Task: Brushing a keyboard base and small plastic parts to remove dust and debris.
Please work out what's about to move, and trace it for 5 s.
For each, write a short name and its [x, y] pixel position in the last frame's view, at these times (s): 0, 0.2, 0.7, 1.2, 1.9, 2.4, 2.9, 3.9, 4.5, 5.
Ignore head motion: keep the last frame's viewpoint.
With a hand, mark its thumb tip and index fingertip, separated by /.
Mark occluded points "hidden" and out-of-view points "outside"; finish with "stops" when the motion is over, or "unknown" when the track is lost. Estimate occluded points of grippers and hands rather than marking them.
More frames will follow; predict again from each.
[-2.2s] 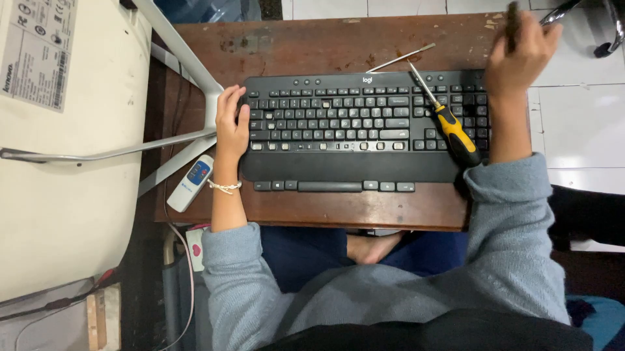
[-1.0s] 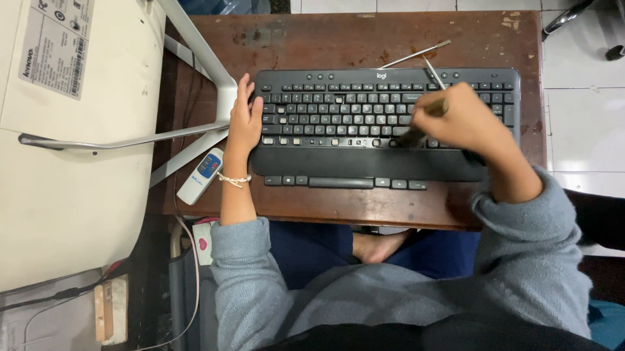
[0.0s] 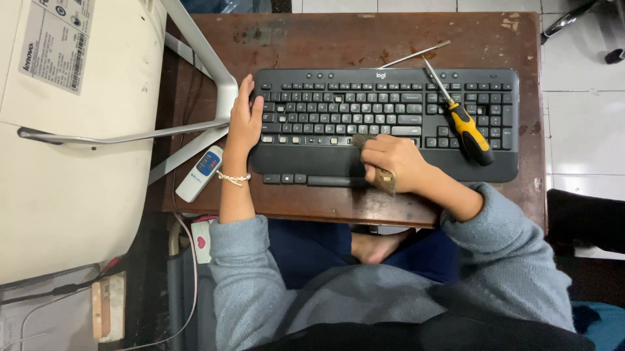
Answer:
wooden-handled brush: [376, 164] [391, 143] [421, 137] [408, 139] [411, 140] [426, 133] [431, 124] [437, 125] [432, 128] [458, 118]
right hand: [362, 164]/[373, 167] [381, 135]/[382, 142] [427, 127]/[406, 131] [404, 122]/[393, 137] [403, 129]/[405, 142] [416, 115]/[412, 132] [433, 104]/[425, 125] [430, 103]/[427, 125] [420, 110]/[419, 134] [457, 96]/[452, 118]

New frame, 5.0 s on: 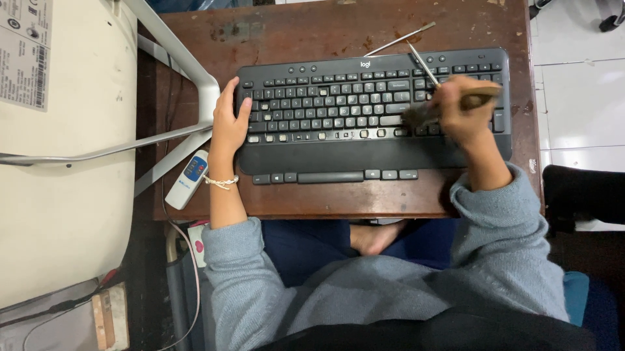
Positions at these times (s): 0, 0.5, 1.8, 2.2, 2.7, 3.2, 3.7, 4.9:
wooden-handled brush: [445, 105] [442, 112] [408, 129] [410, 125] [408, 132] [416, 128] [409, 132] [407, 133]
right hand: [442, 83]/[439, 106] [433, 87]/[436, 115] [405, 114]/[399, 129] [401, 112]/[400, 132] [399, 125]/[401, 133] [410, 123]/[409, 134] [404, 129]/[402, 139] [404, 135]/[395, 134]

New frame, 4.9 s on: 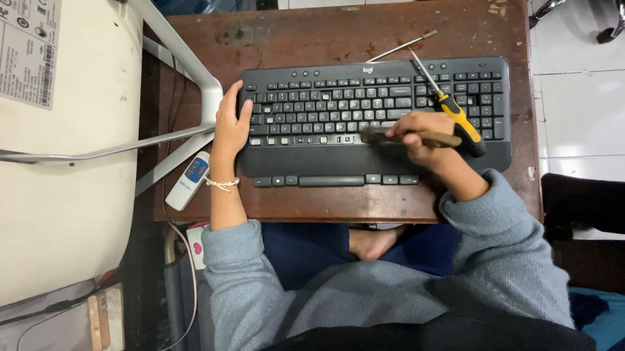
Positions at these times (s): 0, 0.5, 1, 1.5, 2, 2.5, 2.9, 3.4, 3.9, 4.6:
wooden-handled brush: [408, 137] [405, 139] [415, 133] [412, 132] [434, 123] [433, 123] [434, 126] [428, 122] [443, 109] [425, 116]
right hand: [405, 139]/[396, 138] [397, 136]/[391, 141] [403, 118]/[409, 138] [401, 122]/[414, 140] [417, 114]/[427, 132] [419, 106]/[432, 128] [422, 111]/[437, 129] [421, 102]/[428, 122] [416, 98]/[425, 108] [408, 110]/[413, 122]

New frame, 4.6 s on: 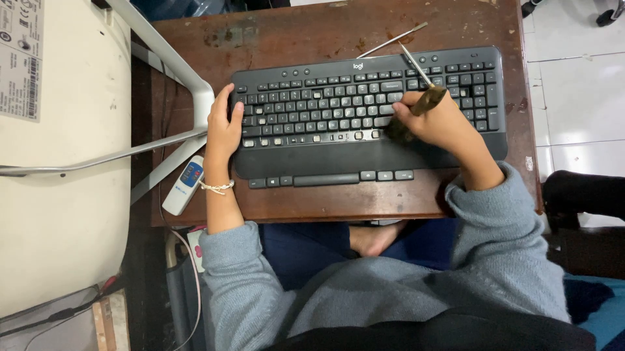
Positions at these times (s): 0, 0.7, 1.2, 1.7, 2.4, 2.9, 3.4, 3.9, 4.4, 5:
wooden-handled brush: [416, 110] [413, 114] [424, 113] [429, 108] [425, 114] [410, 123] [410, 115] [438, 97] [443, 94] [440, 103]
right hand: [398, 106]/[404, 117] [399, 102]/[407, 112] [399, 104]/[405, 113] [401, 102]/[408, 114] [397, 109]/[411, 126] [393, 112]/[403, 124] [398, 116]/[404, 120] [411, 111]/[415, 127] [419, 87]/[414, 111] [419, 93]/[415, 87]

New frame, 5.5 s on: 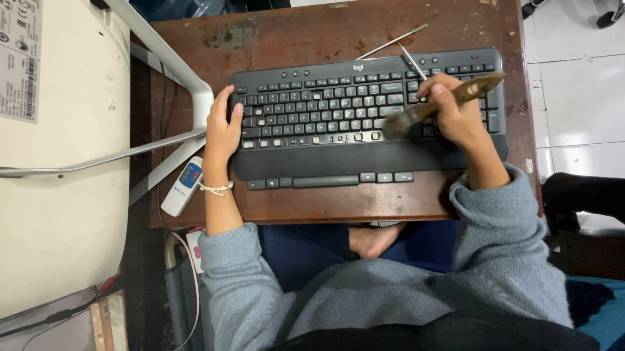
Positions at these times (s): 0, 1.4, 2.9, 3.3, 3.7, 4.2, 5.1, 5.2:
wooden-handled brush: [437, 103] [390, 121] [295, 136] [322, 119] [313, 139] [319, 127] [369, 122] [370, 121]
white and blue remote control: [184, 186] [184, 186] [184, 186] [187, 184] [188, 182] [191, 181] [305, 75] [301, 76]
left hand: [238, 104]/[232, 87] [242, 105]/[232, 86] [231, 111]/[230, 93] [194, 160]/[195, 156] [205, 180]/[181, 164] [205, 178]/[189, 163] [312, 85]/[313, 71] [309, 86]/[309, 69]
right hand: [431, 86]/[415, 95] [399, 113]/[393, 106] [288, 130]/[286, 141] [317, 113]/[312, 125] [302, 139]/[303, 144] [315, 121]/[315, 131] [372, 114]/[367, 130] [372, 111]/[369, 128]

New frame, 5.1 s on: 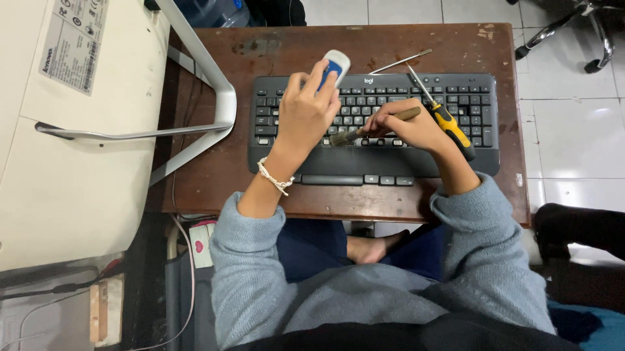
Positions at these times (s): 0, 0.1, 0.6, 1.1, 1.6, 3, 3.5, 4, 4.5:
wooden-handled brush: [377, 126] [378, 125] [379, 122] [401, 116] [421, 111] [419, 118] [357, 136] [409, 119] [360, 129]
white and blue remote control: [323, 81] [319, 82] [331, 82] [379, 83] [406, 96] [205, 184] stops
left hand: [329, 88]/[332, 76] [326, 90]/[328, 74] [342, 90]/[338, 71] [394, 98]/[370, 60] [404, 103]/[402, 88] [240, 151]/[233, 139] [265, 116]/[267, 105] stops
right hand: [380, 118]/[375, 132] [380, 116]/[376, 130] [385, 112]/[380, 124] [388, 70]/[386, 81] [418, 67]/[410, 62] [424, 94]/[416, 104] [345, 131]/[349, 141] [398, 111]/[397, 124] [358, 118]/[356, 130]

